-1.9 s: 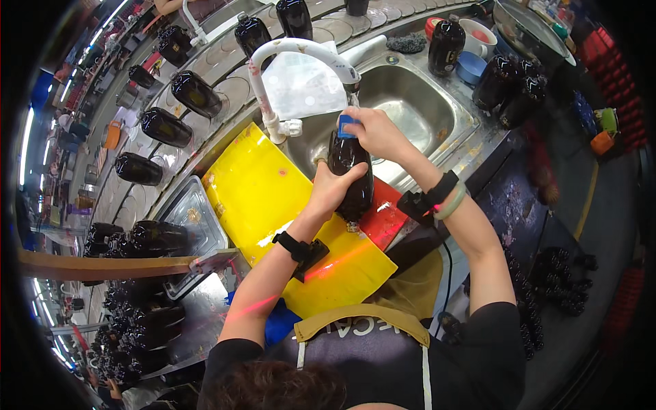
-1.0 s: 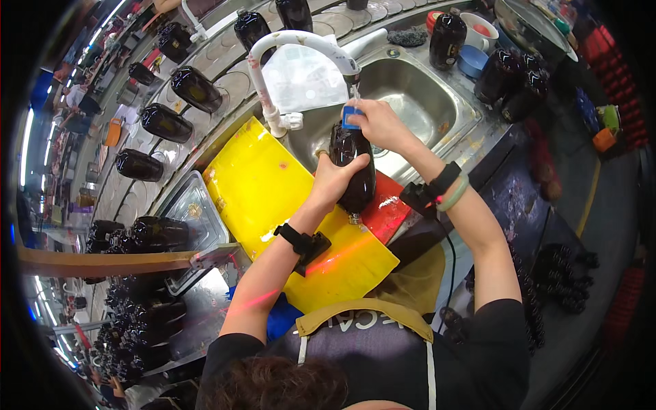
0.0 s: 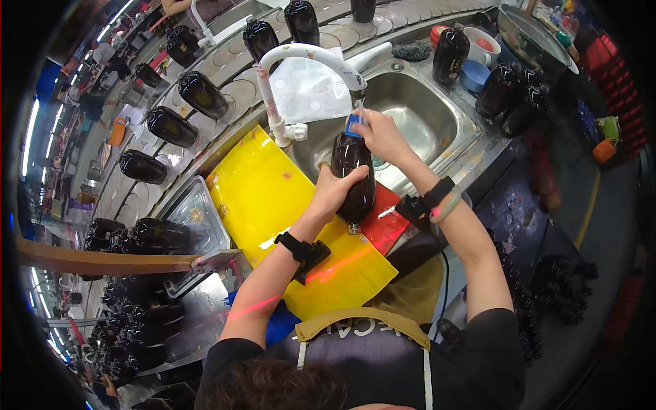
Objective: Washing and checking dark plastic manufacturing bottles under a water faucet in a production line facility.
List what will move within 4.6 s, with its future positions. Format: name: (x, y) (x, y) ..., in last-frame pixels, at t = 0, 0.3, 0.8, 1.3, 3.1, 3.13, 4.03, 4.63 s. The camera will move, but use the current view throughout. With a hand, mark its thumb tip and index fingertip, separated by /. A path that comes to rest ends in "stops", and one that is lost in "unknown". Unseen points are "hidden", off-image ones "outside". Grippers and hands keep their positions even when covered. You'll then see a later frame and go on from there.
small blue scraper: (354, 125) (357, 124) (353, 122) (361, 125) (370, 127) (368, 128) (362, 125) (365, 122)
right hand: (354, 127)/(352, 117) (360, 125)/(358, 117) (356, 123)/(357, 115) (361, 126)/(362, 121) (368, 129)/(369, 121) (367, 129)/(369, 121) (361, 129)/(359, 120) (364, 124)/(366, 113)

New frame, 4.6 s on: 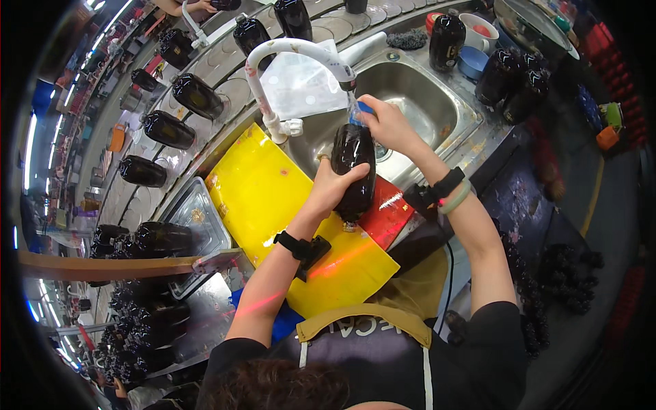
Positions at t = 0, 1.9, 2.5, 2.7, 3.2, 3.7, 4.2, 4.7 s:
small blue scraper: (360, 113) (353, 118) (380, 115) (390, 126) hidden hidden hidden hidden
left hand: (366, 167)/(349, 152) (355, 164)/(345, 156) (350, 157)/(340, 154) stops
right hand: (359, 115)/(360, 104) (355, 126)/(354, 115) (380, 117)/(382, 111) (388, 126)/(389, 119) (354, 134)/(339, 127) (343, 151)/(329, 143) (349, 135)/(340, 128) (348, 130)/(340, 125)

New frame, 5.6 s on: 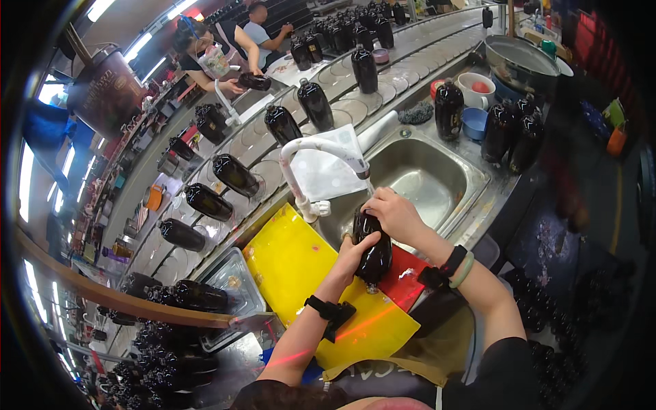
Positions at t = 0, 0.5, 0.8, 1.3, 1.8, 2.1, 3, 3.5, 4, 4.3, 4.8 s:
dark glossy bottle with gold label: (372, 246) (373, 241) (372, 244) (373, 240) (385, 202) (371, 202) (382, 222) (384, 223) (377, 228) (364, 228) (360, 231)
small blue scraper: hidden hidden hidden (385, 202) (410, 207) (413, 216) hidden hidden hidden hidden hidden
left hand: (375, 233)/(371, 232) (377, 232)/(371, 234) (375, 232)/(370, 233) (377, 231)/(373, 231) (385, 185)/(397, 194) (367, 188)/(380, 193) (353, 185)/(376, 188) (366, 190)/(380, 193) (371, 200)/(375, 203) (351, 199)/(365, 203) (349, 200)/(363, 206)
right hand: (370, 211)/(368, 211) (378, 199)/(375, 199) (370, 214)/(365, 211) (388, 203)/(383, 197) (412, 208)/(404, 198) (413, 213)/(404, 211) (382, 246)/(397, 210) (380, 253)/(404, 212) (387, 229)/(392, 210) (369, 191)/(370, 190) (364, 169)/(363, 178)

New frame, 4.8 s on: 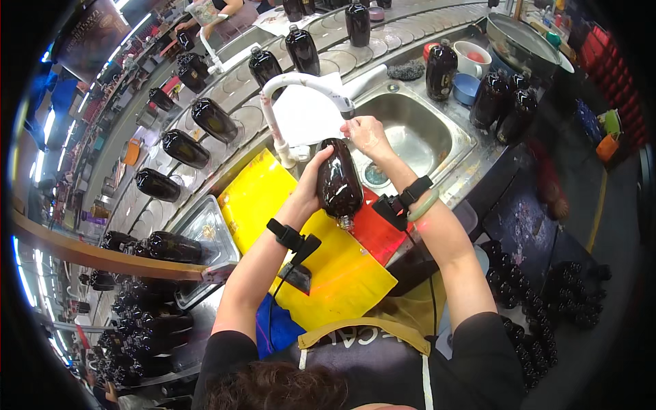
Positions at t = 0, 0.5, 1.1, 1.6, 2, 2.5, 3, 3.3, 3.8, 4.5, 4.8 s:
dark glossy bottle with gold label: (338, 180) (347, 170) (365, 175) (346, 183) (339, 187) (340, 182) (344, 181) (346, 181) stops
small blue scraper: hidden hidden hidden (399, 172) (397, 178) (382, 184) (384, 183) (386, 182) (385, 180) (386, 182) hidden
left hand: (329, 148)/(343, 155) (324, 145)/(350, 146) (335, 170)/(341, 168) (332, 182)/(354, 182) (314, 178)/(355, 187) (308, 176)/(350, 172) (309, 175)/(347, 168) (311, 175)/(347, 166) (312, 173)/(347, 163) (329, 177)/(358, 171) (333, 182)/(352, 171)
right hand: (346, 119)/(345, 128) (359, 199)/(363, 147) (386, 151)/(376, 165) (384, 157)/(371, 168) (378, 172)/(368, 168) (356, 196)/(361, 152) (355, 196)/(362, 150) (355, 195)/(365, 149) (354, 191)/(364, 146) (354, 192)/(368, 147) (344, 203)/(372, 158)

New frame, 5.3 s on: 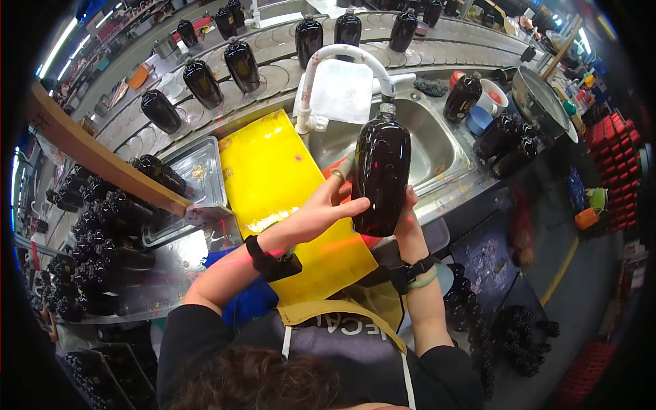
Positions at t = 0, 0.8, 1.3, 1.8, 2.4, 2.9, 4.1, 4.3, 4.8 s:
dark glossy bottle with gold label: (381, 174) (370, 167) (369, 168) (366, 169) (365, 169) (350, 173) (99, 294) hidden hidden
left hand: (367, 204)/(361, 162) (371, 203)/(344, 142) (368, 200)/(348, 146) (365, 196)/(346, 153) (365, 191)/(346, 156) (371, 200)/(359, 169) (116, 284)/(105, 298) (111, 307)/(109, 321) (156, 190)/(153, 169)
right hand: (413, 183)/(363, 170) (405, 176)/(377, 149) (405, 179)/(383, 152) (401, 179)/(375, 157) (400, 174)/(373, 156) (371, 192)/(382, 160) (333, 207)/(327, 202) (335, 209)/(330, 200) (528, 134)/(539, 135)

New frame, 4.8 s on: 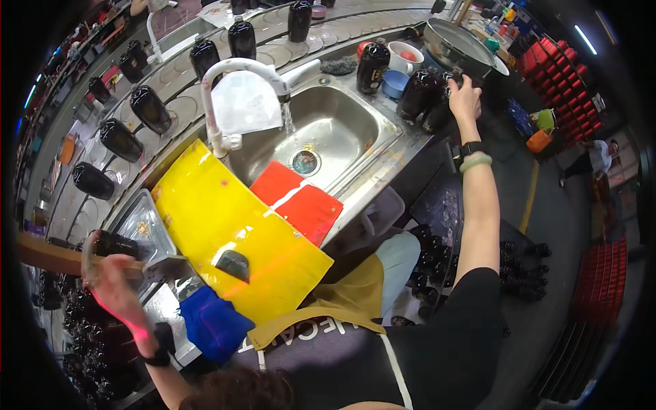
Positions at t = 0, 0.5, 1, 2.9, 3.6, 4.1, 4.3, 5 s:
small blue scraper: hidden hidden hidden (380, 195) (431, 289) (446, 320) (447, 317) hidden
dark glossy bottle with gold label: (442, 109) (444, 120) (489, 165) (309, 134) (303, 146) (316, 151) (316, 153) (304, 160)
left hand: (108, 261)/(99, 242) (321, 203)/(317, 158) (447, 148)/(449, 135) (285, 108)/(297, 115) (279, 118)/(291, 125) (287, 126)/(299, 127) (285, 127)/(297, 129) (272, 136)/(286, 138)
right hand: (450, 81)/(463, 79) (461, 101)/(465, 101) (497, 136)/(494, 126) (371, 187)/(369, 181) (473, 282)/(478, 286) (455, 317)/(454, 316) (454, 314)/(454, 313) (456, 259)/(453, 257)

